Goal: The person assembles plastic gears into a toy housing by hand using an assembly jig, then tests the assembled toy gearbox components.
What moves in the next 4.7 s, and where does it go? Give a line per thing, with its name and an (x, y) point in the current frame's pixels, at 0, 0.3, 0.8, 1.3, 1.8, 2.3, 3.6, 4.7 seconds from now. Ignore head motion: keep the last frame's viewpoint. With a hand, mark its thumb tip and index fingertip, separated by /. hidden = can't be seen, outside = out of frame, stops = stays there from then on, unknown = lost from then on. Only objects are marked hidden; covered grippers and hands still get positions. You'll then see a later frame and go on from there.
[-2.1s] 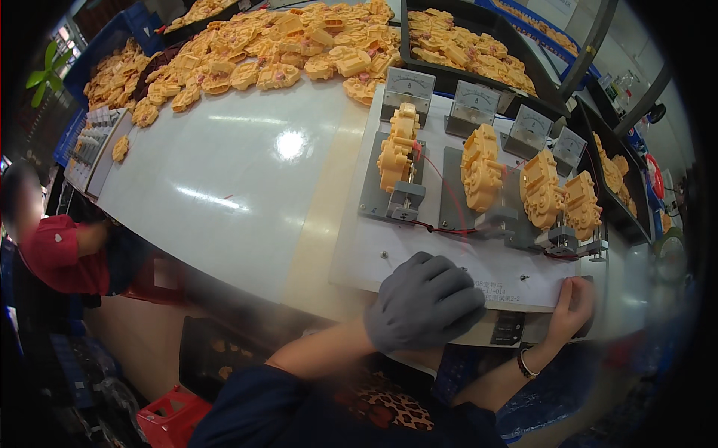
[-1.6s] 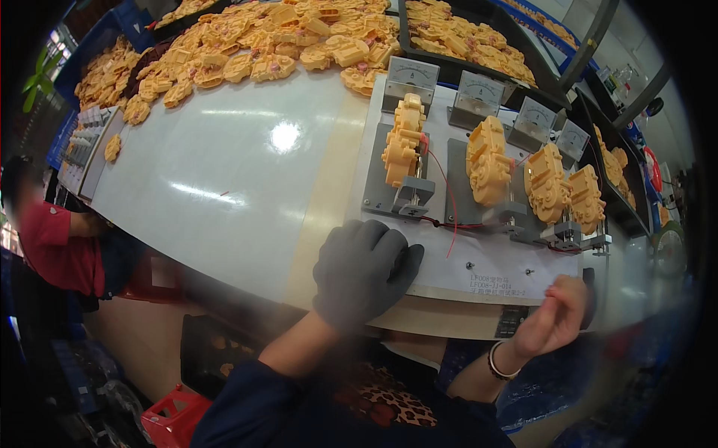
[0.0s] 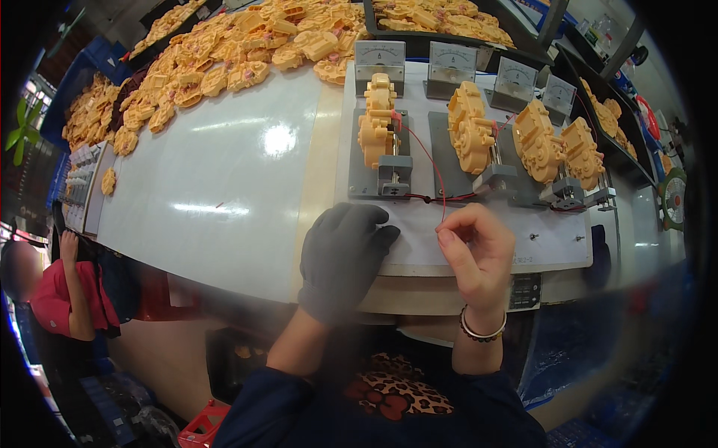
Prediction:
yellow toy gearbox: (377, 121) (377, 121) (377, 121) (375, 102) (332, 8) (357, 119) hidden hidden
left hand: (386, 232)/(379, 221) (389, 237)/(382, 228) (382, 242)/(379, 233) (405, 121)/(389, 105) outside (211, 146)/(237, 112) (315, 385)/(315, 375) (403, 239)/(392, 234)

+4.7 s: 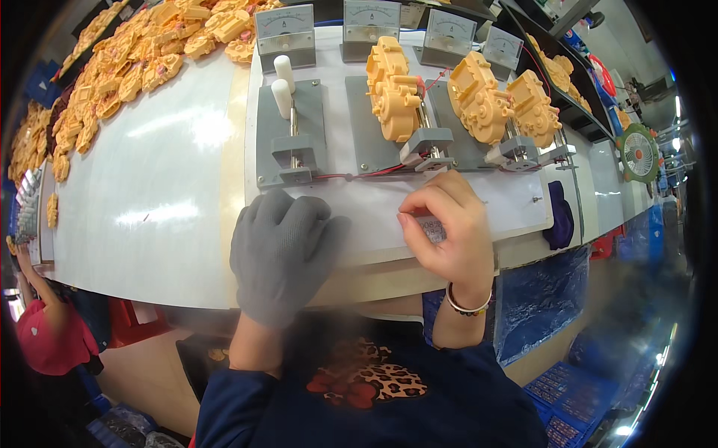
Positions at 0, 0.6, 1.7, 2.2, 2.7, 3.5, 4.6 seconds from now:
yellow toy gearbox: (394, 90) (394, 90) (394, 90) (394, 90) (394, 90) (394, 71) hidden
left hand: (329, 224)/(315, 221) (331, 225)/(317, 223) (334, 224)/(320, 221) (334, 224)/(318, 222) (320, 227)/(318, 229) (433, 92)/(393, 77) (259, 349)/(254, 341)
right hand: (407, 216)/(413, 213) (411, 213)/(414, 217) (410, 219)/(417, 218) (411, 215)/(419, 202) (407, 221)/(420, 166) (415, 226)/(425, 173) (403, 222)/(441, 136)

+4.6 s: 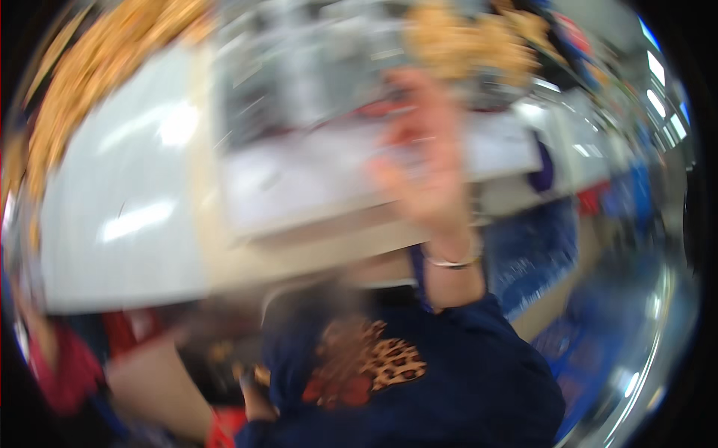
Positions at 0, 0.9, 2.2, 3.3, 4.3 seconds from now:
left hand: (256, 336)/(249, 329) (250, 165)/(240, 166) (263, 156)/(249, 149) unknown
right hand: (369, 164)/(398, 65) (420, 132)/(427, 131) (417, 122)/(421, 119) (418, 123)/(421, 120) (423, 131)/(425, 130)

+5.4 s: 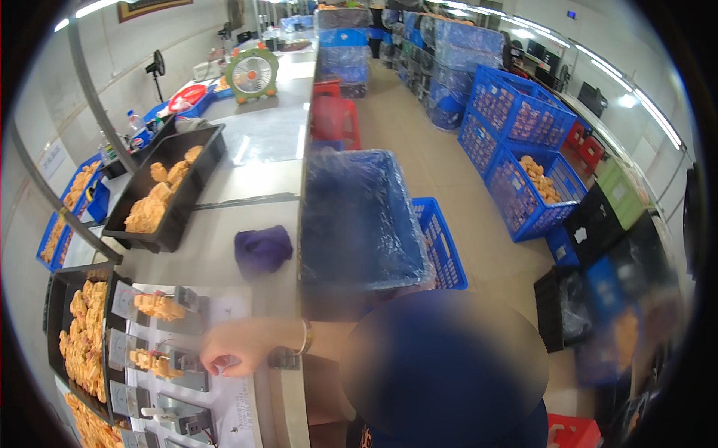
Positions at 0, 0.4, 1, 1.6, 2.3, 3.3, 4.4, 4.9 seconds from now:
yellow toy gearbox: (155, 363) (155, 363) (155, 363) (155, 363) (81, 352) hidden hidden hidden
left hand: outside outside outside outside (72, 342)/(70, 334) outside outside outside/(192, 443)
right hand: (229, 376)/(221, 372) (232, 375)/(227, 371) (226, 379)/(225, 376) (233, 364)/(219, 363) (229, 386)/(190, 368) (232, 298)/(228, 293) (236, 298)/(236, 293) (208, 307)/(193, 278)

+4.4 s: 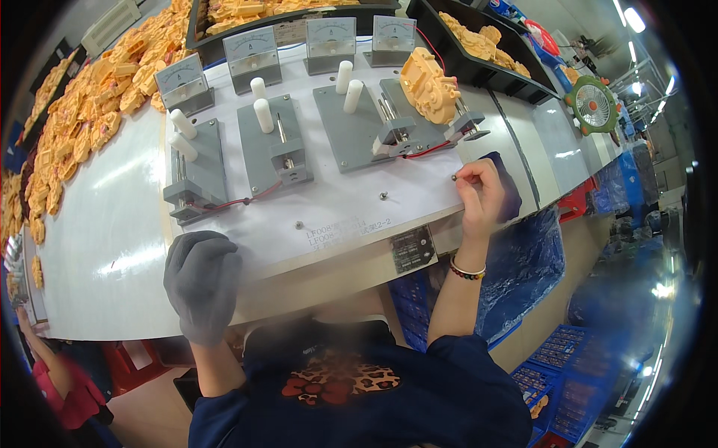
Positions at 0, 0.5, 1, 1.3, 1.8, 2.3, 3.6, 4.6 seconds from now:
yellow toy gearbox: (430, 86) (430, 86) (421, 91) (419, 91) outside hidden hidden hidden
left hand: (230, 259)/(226, 250) (285, 231)/(287, 194) (464, 95)/(442, 75) (420, 94)/(429, 78) outside (219, 252)/(213, 253) (222, 247)/(216, 250) (129, 150)/(118, 125)
right hand: (459, 179)/(462, 177) (457, 154)/(477, 125) (458, 184)/(473, 146) (455, 183)/(470, 145) (446, 164)/(465, 127) (315, 233)/(320, 225) (400, 199)/(405, 193) (443, 253)/(469, 235)

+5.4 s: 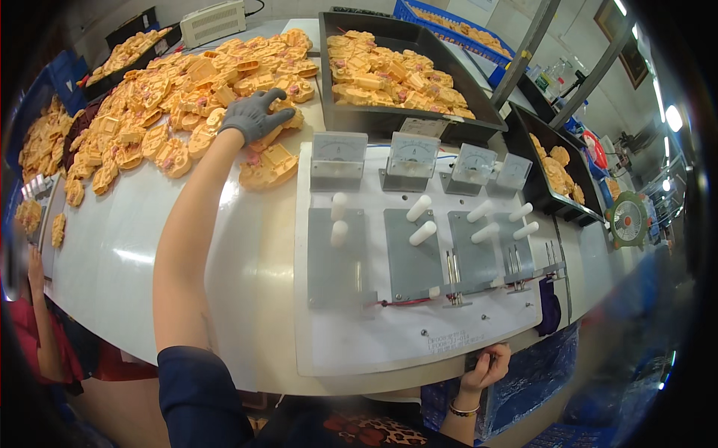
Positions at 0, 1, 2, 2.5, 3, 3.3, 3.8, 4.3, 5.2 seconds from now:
yellow gearbox with pink gear: (268, 168) (268, 168) (268, 168) (265, 255) (258, 266) stops
yellow gearbox with pink gear: hidden (246, 187) (246, 187) (283, 194) (272, 205) stops
yellow toy gearbox: (276, 119) (283, 161) stops
yellow toy gearbox: hidden (194, 203) (186, 220) (199, 263) (210, 275) (210, 275) (210, 275) (210, 275) (209, 345)
yellow toy gearbox: hidden (186, 156) (194, 185) (228, 211) (229, 218) stops
left hand: (302, 113)/(292, 98) (169, 142)/(155, 127) (191, 164)/(184, 139) (226, 187)/(215, 156) (254, 113)/(230, 80) (251, 97)/(230, 79) (250, 145)/(242, 122) (225, 188)/(226, 160) (155, 351)/(203, 298)
right hand: (485, 357)/(488, 353) (483, 352)/(486, 347) (480, 353)/(482, 347) (475, 353)/(478, 348) (476, 355)/(479, 352) (470, 364)/(475, 362) (473, 357)/(476, 356) (470, 356)/(474, 354) (353, 340)/(395, 278)

